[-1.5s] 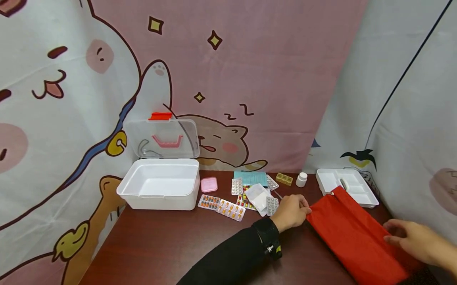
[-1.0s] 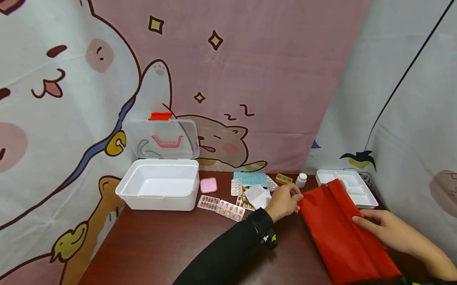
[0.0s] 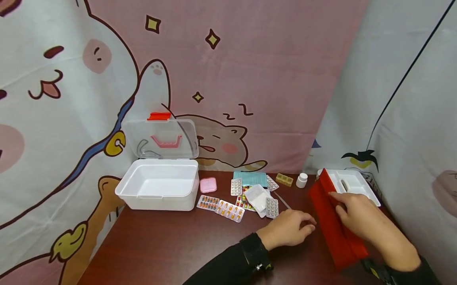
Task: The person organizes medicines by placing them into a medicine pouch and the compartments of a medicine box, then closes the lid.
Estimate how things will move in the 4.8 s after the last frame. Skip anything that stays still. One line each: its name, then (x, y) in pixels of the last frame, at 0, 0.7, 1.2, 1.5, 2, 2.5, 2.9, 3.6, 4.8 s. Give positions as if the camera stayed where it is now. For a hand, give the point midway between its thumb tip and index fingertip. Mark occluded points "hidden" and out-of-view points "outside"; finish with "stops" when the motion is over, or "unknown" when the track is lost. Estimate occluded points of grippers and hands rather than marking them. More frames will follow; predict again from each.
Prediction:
red zippered pouch: (334, 222) (320, 224) (316, 224) (320, 219) (322, 217) (323, 216) (319, 219) stops
silver blister pack of round tablets: (271, 207) (271, 207) (271, 207) (271, 207) (271, 207) (271, 207) (271, 207) (275, 208) (301, 195)
left hand: (318, 227) (319, 221) (311, 224) (308, 223) (300, 221) (306, 220) (281, 204) (273, 203) (299, 189)
right hand: (335, 201) (321, 203) (321, 202) (332, 197) (343, 194) (338, 195) (326, 197) stops

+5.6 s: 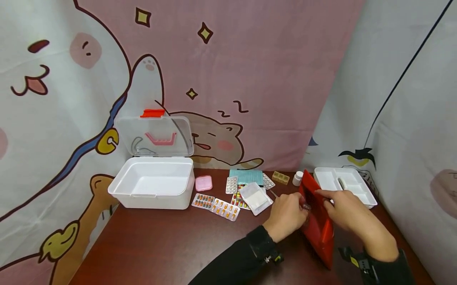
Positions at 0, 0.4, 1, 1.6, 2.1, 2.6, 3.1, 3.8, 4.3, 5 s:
silver blister pack of round tablets: (306, 208) (309, 218) (314, 232) (314, 232) (314, 232) (314, 232) (314, 232) (314, 232) (314, 232) hidden
white gauze packet: (255, 198) (255, 198) (255, 198) (255, 198) (256, 199) (259, 198) (258, 193) (288, 191) (305, 209) (313, 216)
left hand: (307, 209) (306, 216) (310, 208) (257, 180) (249, 198) (251, 198) (253, 189) (283, 184) (303, 200) (311, 204)

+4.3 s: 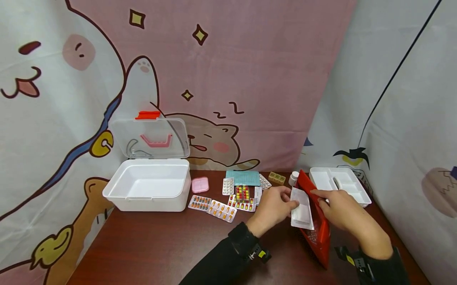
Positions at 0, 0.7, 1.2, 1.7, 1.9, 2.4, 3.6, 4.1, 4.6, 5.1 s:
white gauze packet: (301, 209) (309, 216) (310, 219) (311, 220) stops
blister pack of orange-yellow capsules: (222, 211) (222, 211) (222, 211) (222, 211) (222, 211) (222, 211) (222, 211) (222, 211) (231, 217) (229, 213)
left hand: (299, 200) (307, 204) (306, 213) (306, 213) (305, 213) (302, 213) (254, 194) (231, 210) (226, 212) (225, 211)

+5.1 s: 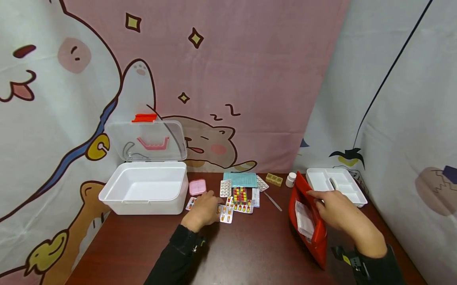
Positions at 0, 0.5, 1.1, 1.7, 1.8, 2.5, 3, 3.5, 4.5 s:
blister pack of orange-yellow capsules: (225, 214) (228, 211) (247, 196) (288, 200) (294, 205) (304, 213) (303, 214) (309, 222) hidden
left hand: (223, 213) (226, 210) (250, 197) (290, 200) (296, 203) (303, 207) (302, 210) (305, 217) (313, 224)

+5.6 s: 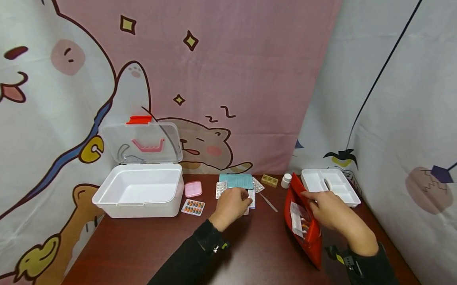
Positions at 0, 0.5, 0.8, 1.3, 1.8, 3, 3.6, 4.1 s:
blister pack of orange-green capsules: (193, 207) (197, 208) (199, 208) (202, 209) (207, 209) (263, 200) (287, 205) (292, 207)
left hand: (252, 199) (208, 203) (204, 206) (202, 208) (207, 208) (265, 197) (288, 200) (294, 202)

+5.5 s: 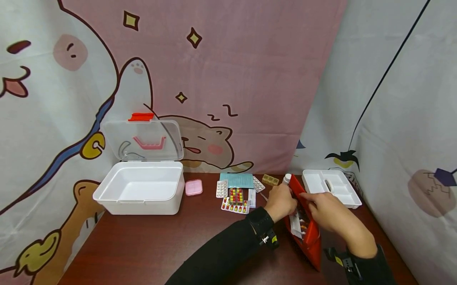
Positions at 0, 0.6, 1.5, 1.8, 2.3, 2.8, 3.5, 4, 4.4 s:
small blister pack of white tablets: (222, 188) (222, 188) (224, 185) (224, 186) (224, 186) (223, 188) (244, 179) (274, 194) (289, 209)
left hand: (296, 204) (292, 195) (226, 189) (225, 189) (226, 191) (222, 186) (245, 174) (275, 189) (291, 206)

